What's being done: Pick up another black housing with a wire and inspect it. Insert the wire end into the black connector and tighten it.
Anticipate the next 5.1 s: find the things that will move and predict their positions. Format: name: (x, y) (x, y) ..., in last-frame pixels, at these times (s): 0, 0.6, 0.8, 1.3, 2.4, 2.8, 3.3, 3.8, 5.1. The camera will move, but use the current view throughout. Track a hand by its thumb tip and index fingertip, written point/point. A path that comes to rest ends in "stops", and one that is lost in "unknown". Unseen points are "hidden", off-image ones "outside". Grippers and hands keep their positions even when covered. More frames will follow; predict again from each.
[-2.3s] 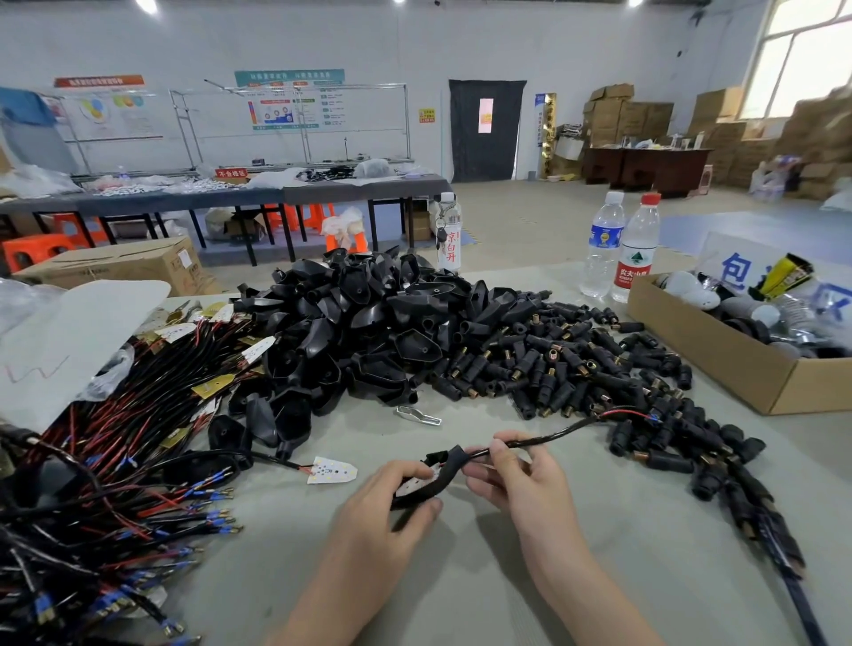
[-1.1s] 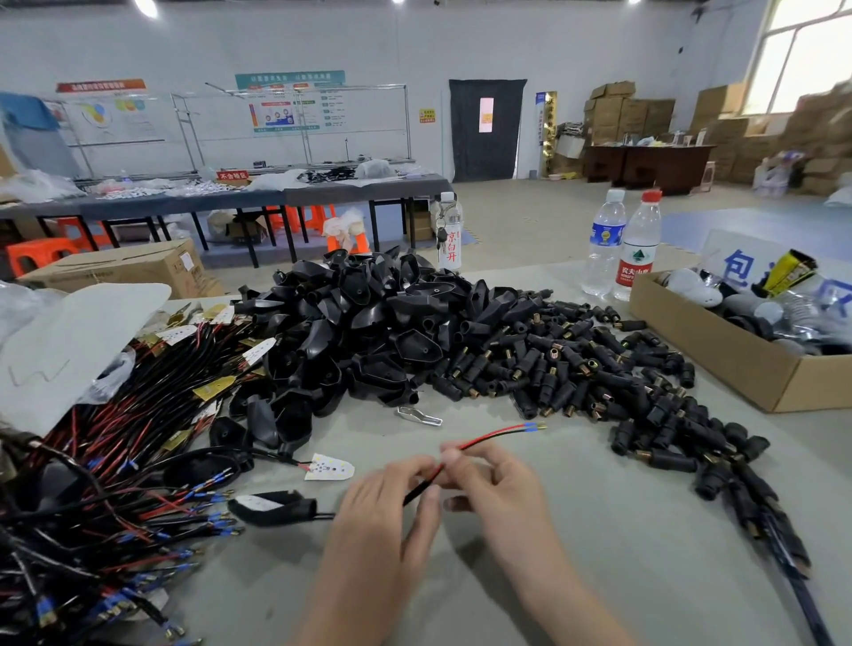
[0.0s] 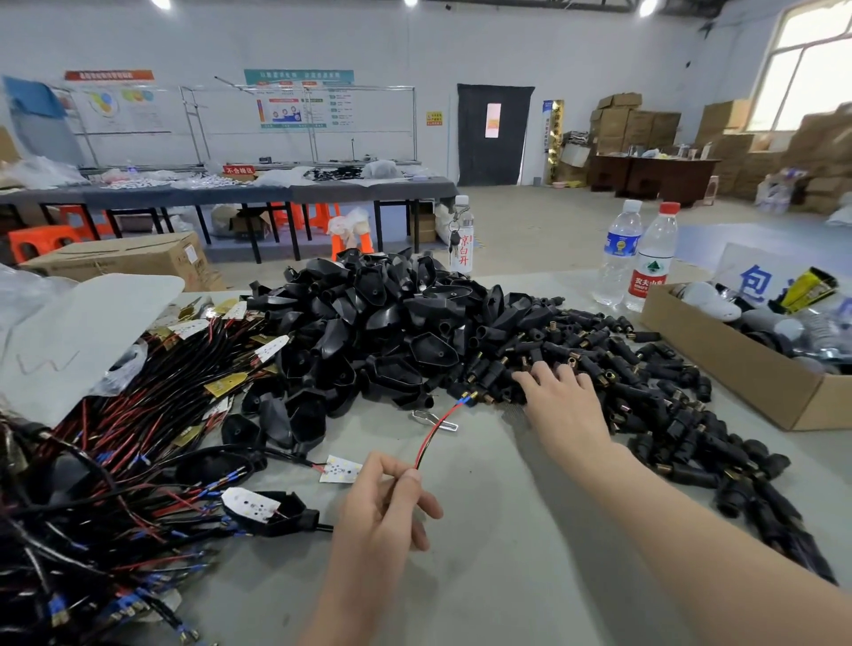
black plastic lamp housing: (273, 514) (274, 516) (272, 514) (274, 514) (280, 511) (286, 512) (280, 511) (280, 521) (288, 522)
red and black wire with LED board: (389, 499) (394, 509) (389, 508) (389, 507) (391, 508) (413, 524) (397, 520) (411, 540) (403, 522)
black cylindrical connector: hidden hidden (534, 410) (535, 470) (529, 481) (506, 498) (485, 512) (482, 506) (502, 491)
left hand: (410, 476)/(414, 494) (422, 471)/(426, 489) (426, 470)/(426, 485) (418, 468)/(416, 477) (421, 471)/(420, 479) (454, 490)/(450, 505) (438, 484)/(449, 475) (433, 480)/(427, 509) (416, 495)/(430, 488)
right hand: (539, 408)/(519, 364) (533, 409)/(528, 383) (529, 413)/(543, 404) (533, 483)/(522, 459) (525, 493)/(518, 472) (500, 514)/(489, 480) (498, 509)/(472, 498) (520, 509)/(482, 500) (538, 500)/(501, 487)

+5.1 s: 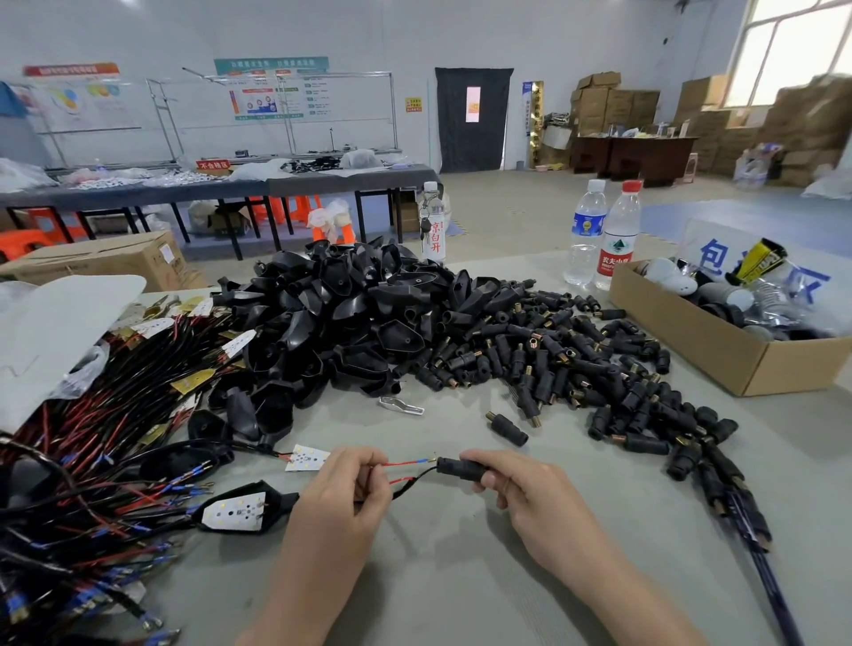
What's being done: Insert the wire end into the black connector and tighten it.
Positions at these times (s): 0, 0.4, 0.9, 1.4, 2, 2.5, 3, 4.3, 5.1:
black plastic lamp housing: (246, 510) (246, 510) (243, 510) (240, 509) (242, 508) (238, 510) (238, 506) (253, 494) (254, 495)
red and black wire with LED board: (362, 503) (370, 502) (376, 496) (370, 495) (372, 504) (381, 505) (380, 499) (401, 492) (398, 484)
black cylindrical connector: (461, 469) (464, 469) (455, 471) (446, 474) (445, 473) (446, 469) (441, 473) (456, 474) (454, 475)
left hand: (376, 478)/(387, 469) (388, 479)/(392, 473) (397, 476)/(403, 476) (409, 475)/(411, 482) (408, 469)/(405, 482) (420, 485)/(416, 469) (407, 474)/(418, 457) (420, 493)/(414, 491) (415, 489)/(417, 492)
right hand: (496, 475)/(459, 465) (504, 481)/(459, 461) (515, 500)/(455, 460) (487, 487)/(441, 459) (477, 484)/(442, 457) (472, 476)/(446, 455) (467, 480)/(446, 460) (493, 465)/(484, 475) (481, 478)/(478, 480)

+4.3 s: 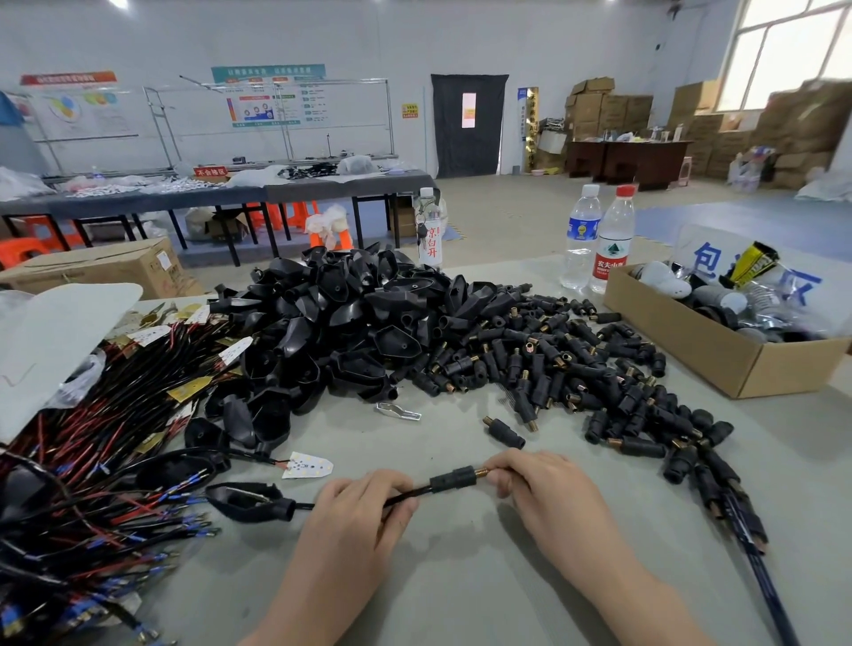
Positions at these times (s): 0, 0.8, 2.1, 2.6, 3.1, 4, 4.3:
black plastic lamp housing: (249, 502) (250, 504) (256, 506) (250, 509) (261, 509) (283, 519) (289, 516)
red and black wire with LED board: (398, 498) (395, 491) (402, 495) (458, 488) (466, 480) (475, 477) (476, 481)
black cylindrical connector: (453, 480) (451, 481) (441, 490) (427, 490) (421, 488) (427, 489) (430, 491)
right hand: (490, 470)/(481, 480) (478, 483)/(475, 485) (469, 489)/(462, 481) (470, 487)/(462, 480) (486, 469)/(485, 477) (473, 488)/(469, 461) (488, 491)/(485, 489)

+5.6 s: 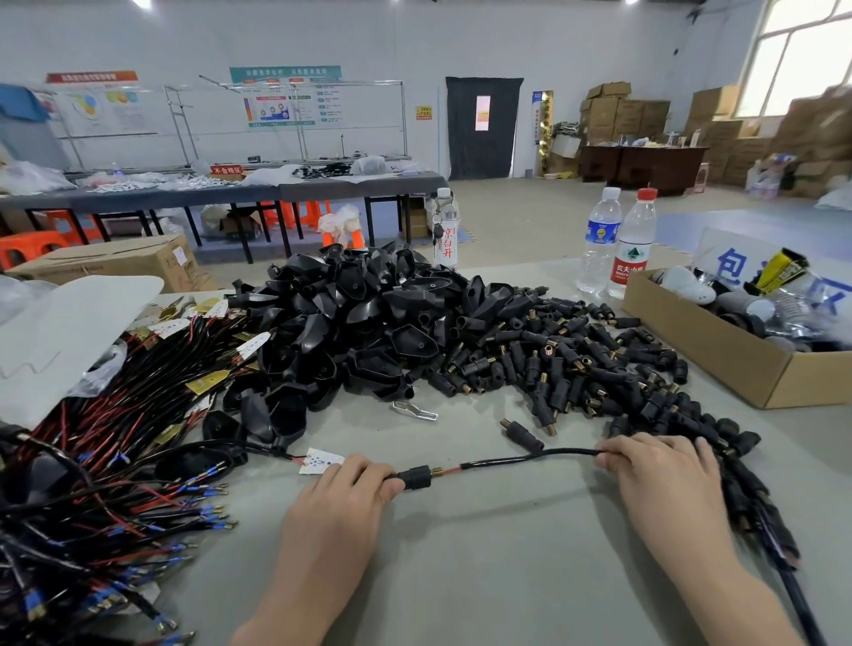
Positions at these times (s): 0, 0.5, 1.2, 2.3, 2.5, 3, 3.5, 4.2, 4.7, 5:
black plastic lamp housing: hidden hidden (387, 504) (390, 497) stops
red and black wire with LED board: (506, 459) (560, 466) (585, 479) (582, 480) (583, 480) (585, 480) (589, 477) stops
black cylindrical connector: (413, 478) (454, 506) (449, 505) (455, 492) (457, 495) (458, 496) (463, 490) stops
left hand: (395, 480)/(387, 487) (432, 500)/(428, 498) (414, 514)/(407, 494) (415, 513)/(414, 483) (413, 515)/(414, 475) (417, 517)/(417, 473) (420, 515)/(419, 466) (418, 503)/(408, 452) stops
right hand: (606, 462)/(596, 461) (465, 502)/(453, 488) (468, 509)/(462, 489) (475, 500)/(474, 493) (481, 488)/(488, 516) (484, 483)/(491, 510) (488, 475)/(496, 510) (480, 478)/(472, 481) stops

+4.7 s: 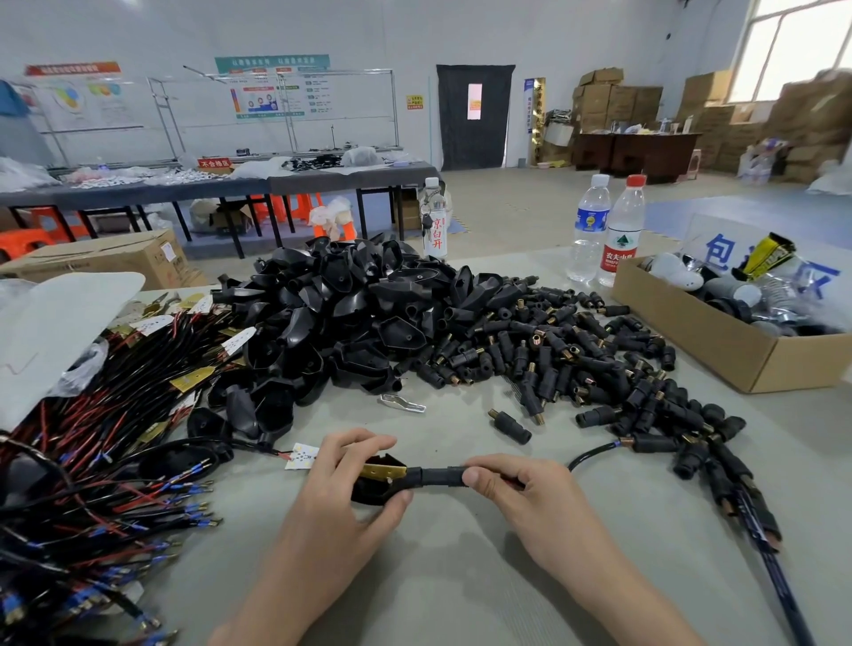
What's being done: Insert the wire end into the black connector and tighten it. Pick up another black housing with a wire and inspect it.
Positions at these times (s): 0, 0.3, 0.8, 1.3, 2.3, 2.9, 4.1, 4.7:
black plastic lamp housing: (381, 482) (378, 487) (374, 483) (379, 487) (382, 494) (392, 497) outside outside
red and black wire with LED board: (575, 462) (574, 461) (509, 481) (510, 484) (511, 489) (504, 509) outside outside
black cylindrical connector: (446, 477) (446, 475) (446, 475) (447, 478) (451, 484) (441, 494) outside hidden
left hand: (408, 502)/(399, 448) (404, 498)/(395, 445) (400, 492)/(391, 442) (405, 500)/(398, 448) (408, 508)/(403, 453) (421, 513)/(418, 457) outside outside
right hand: (465, 470)/(457, 465) (466, 472)/(457, 466) (461, 487)/(462, 468) (461, 489)/(460, 468) (462, 495)/(450, 477) (460, 494)/(444, 477) outside (227, 481)/(232, 460)

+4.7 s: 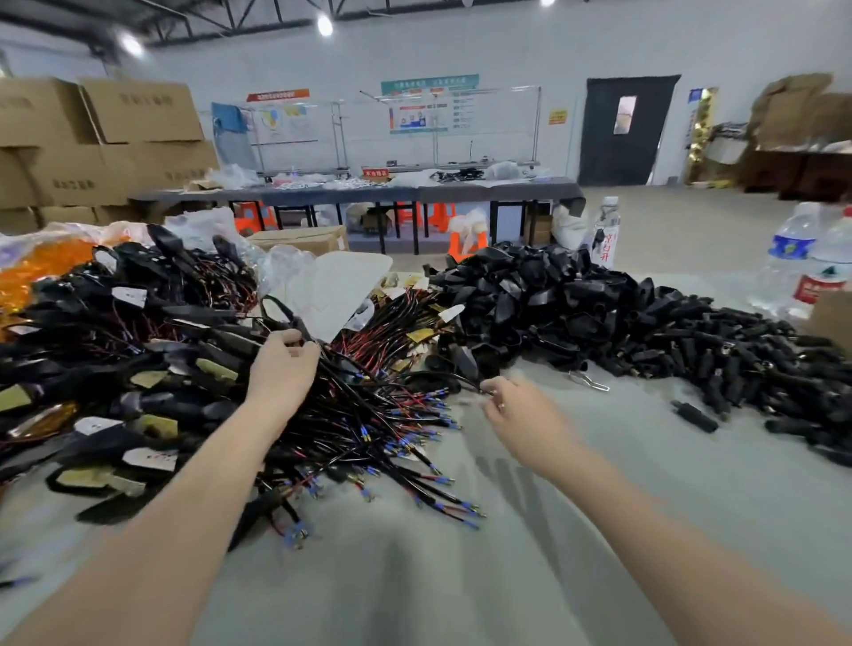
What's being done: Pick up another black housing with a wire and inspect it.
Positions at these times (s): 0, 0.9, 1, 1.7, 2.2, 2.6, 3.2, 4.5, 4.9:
red and black wire with LED board: hidden (391, 327) (395, 325) (469, 186) (555, 409) (550, 400) (547, 396) (624, 415) (641, 407)
black plastic lamp housing: hidden (482, 374) (482, 379) (572, 390) (635, 422) (621, 428) (612, 425) (559, 404) (562, 412)
left hand: (311, 342)/(300, 334) (395, 329)/(383, 320) (396, 326)/(387, 322) (474, 192)/(474, 199) (538, 396)/(547, 400) (551, 394)/(559, 404) (582, 400)/(583, 407) (561, 396)/(566, 403) (578, 411)/(582, 414)
right hand: (485, 396)/(480, 386) (472, 372)/(474, 357) (473, 378)/(469, 373) (587, 401)/(582, 392) (655, 448)/(647, 416) (642, 447)/(645, 410) (656, 439)/(651, 422) (703, 428)/(697, 404) (778, 424)/(786, 406)

